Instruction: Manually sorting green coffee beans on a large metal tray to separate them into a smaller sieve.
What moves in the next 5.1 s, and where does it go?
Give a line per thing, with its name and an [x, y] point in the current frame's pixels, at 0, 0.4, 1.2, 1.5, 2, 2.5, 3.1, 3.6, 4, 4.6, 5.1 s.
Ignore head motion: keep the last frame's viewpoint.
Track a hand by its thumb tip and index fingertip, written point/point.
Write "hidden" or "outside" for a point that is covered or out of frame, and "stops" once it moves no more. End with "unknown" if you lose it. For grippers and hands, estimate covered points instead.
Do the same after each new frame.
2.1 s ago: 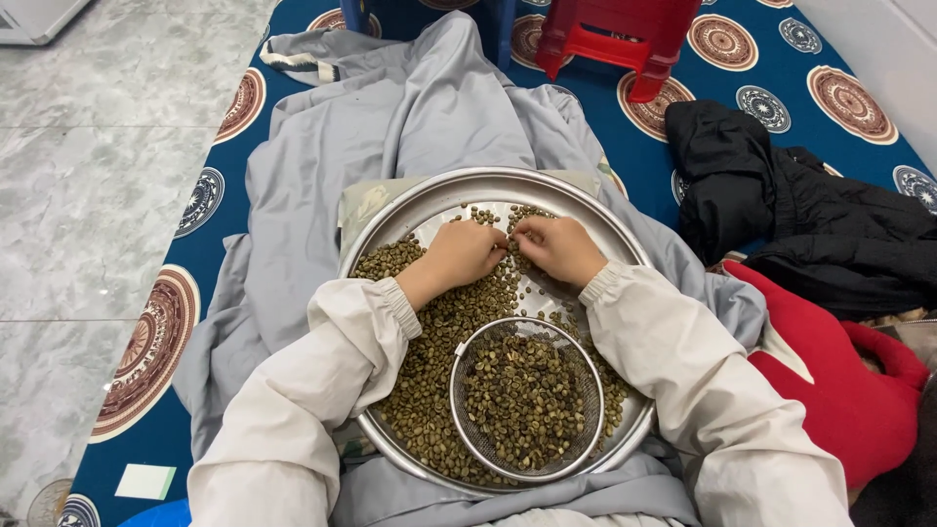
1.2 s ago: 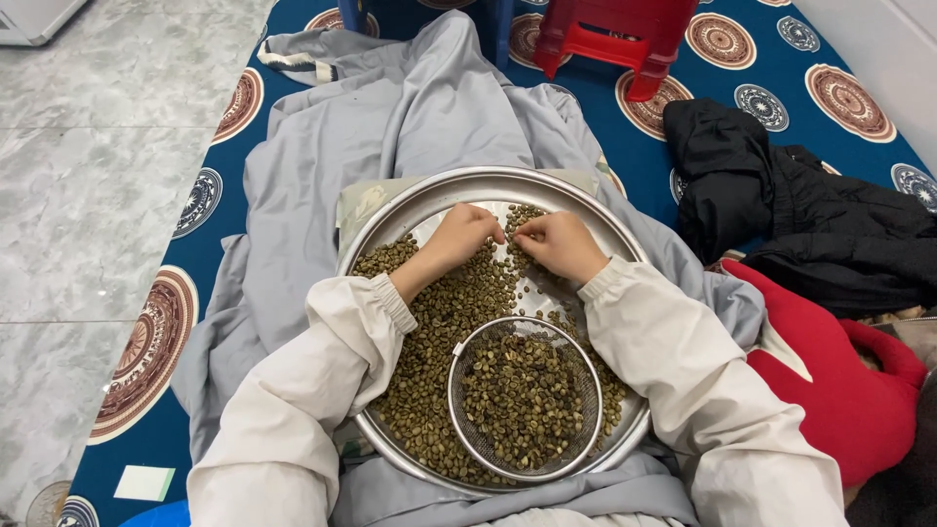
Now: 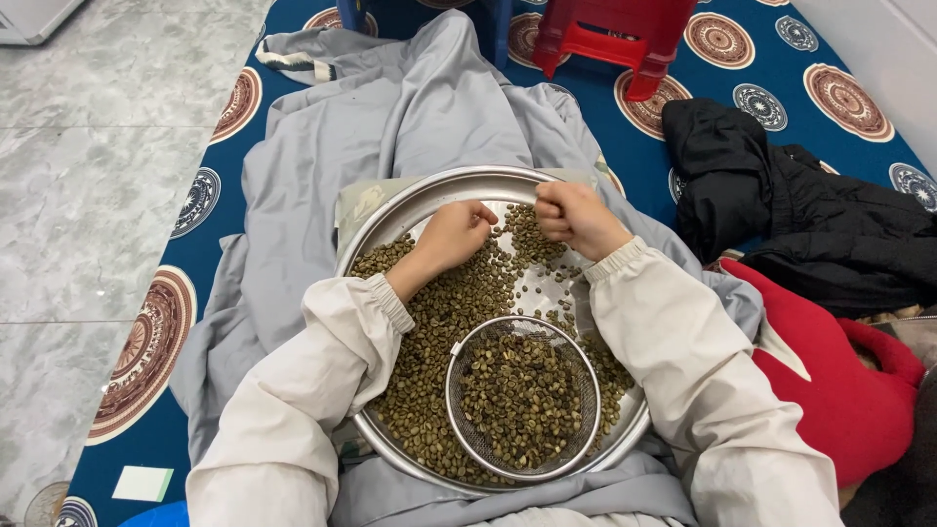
small handful of green coffee beans: hidden [509, 225] [534, 217] [544, 214] [493, 230] [496, 231] [499, 232] [539, 215] [524, 231] [505, 253] [552, 243]
small handful of green coffee beans: [493, 224] [485, 218] [469, 207] [473, 212] [481, 222] hidden hidden [438, 231] [439, 234] [441, 238] [443, 241]
left hand: [485, 226]/[495, 227] [490, 244]/[496, 241] [483, 214]/[490, 214] [460, 209]/[464, 208] [473, 227]/[477, 225] [459, 247]/[459, 247] [471, 242]/[463, 242] [445, 218]/[449, 219] [462, 218]/[477, 221] [485, 266]/[489, 262] [458, 227]/[459, 228]
right hand: [539, 188]/[547, 201] [522, 216]/[517, 222] [523, 209]/[516, 217] [536, 192]/[520, 202] [498, 238]/[493, 230] [496, 245]/[491, 243] [490, 240]/[490, 236] [542, 197]/[527, 202] [513, 208]/[517, 229] [517, 257]/[510, 250] [541, 232]/[537, 236]

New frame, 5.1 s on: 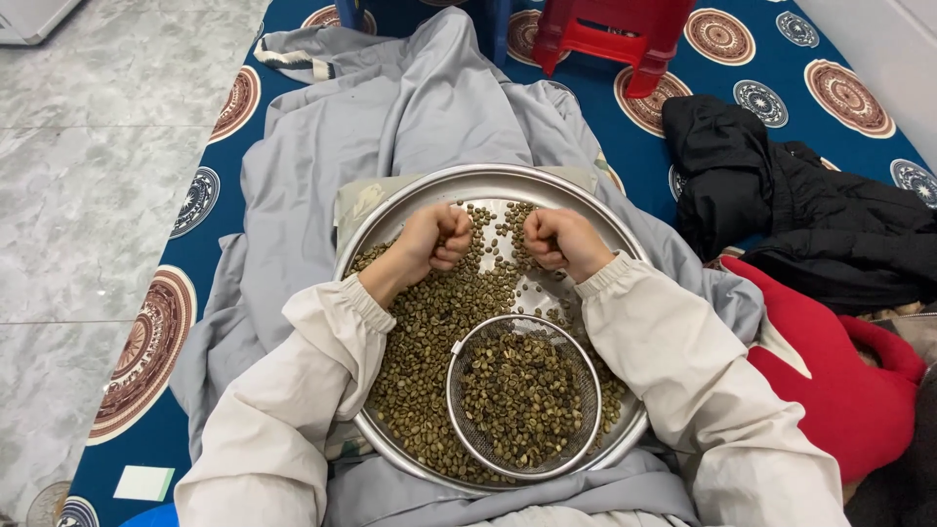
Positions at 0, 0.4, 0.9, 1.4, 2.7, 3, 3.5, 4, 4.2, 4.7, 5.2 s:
small handful of green coffee beans: [550, 242] [496, 274] [499, 256] hidden hidden hidden hidden hidden hidden hidden hidden
small handful of green coffee beans: [441, 240] [486, 274] hidden hidden hidden hidden hidden hidden hidden hidden hidden
left hand: [456, 225]/[457, 227] [478, 280]/[481, 278] [483, 268]/[486, 267] [464, 206]/[469, 214] [485, 225]/[488, 227] [481, 222]/[484, 226] [477, 216]/[486, 224] [475, 213]/[485, 220] [471, 211]/[485, 217] [519, 367]/[539, 360] [521, 406]/[559, 388]
right hand: [539, 230]/[536, 234] [506, 283]/[499, 276] [506, 266]/[502, 259] [501, 250]/[497, 245] [509, 235]/[499, 229] [504, 233]/[505, 230] [525, 203]/[512, 209] [512, 220]/[513, 228] [537, 297]/[525, 312] [549, 444]/[511, 414] [587, 293]/[576, 279]

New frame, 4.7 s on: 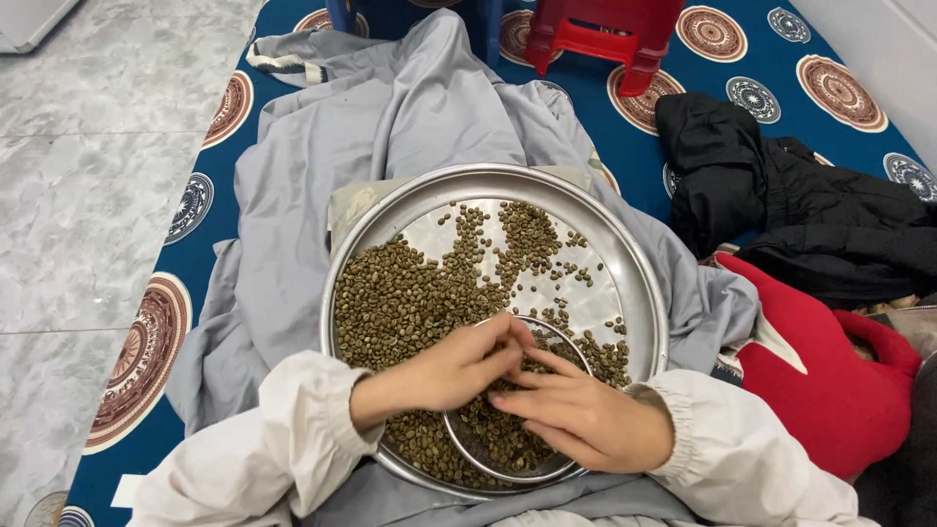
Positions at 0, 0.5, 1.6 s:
left hand: [507, 355]/[527, 348] [509, 392]/[545, 373] [533, 255]/[532, 252]
right hand: [538, 429]/[499, 400] [575, 282]/[563, 268] [573, 243]/[566, 243]

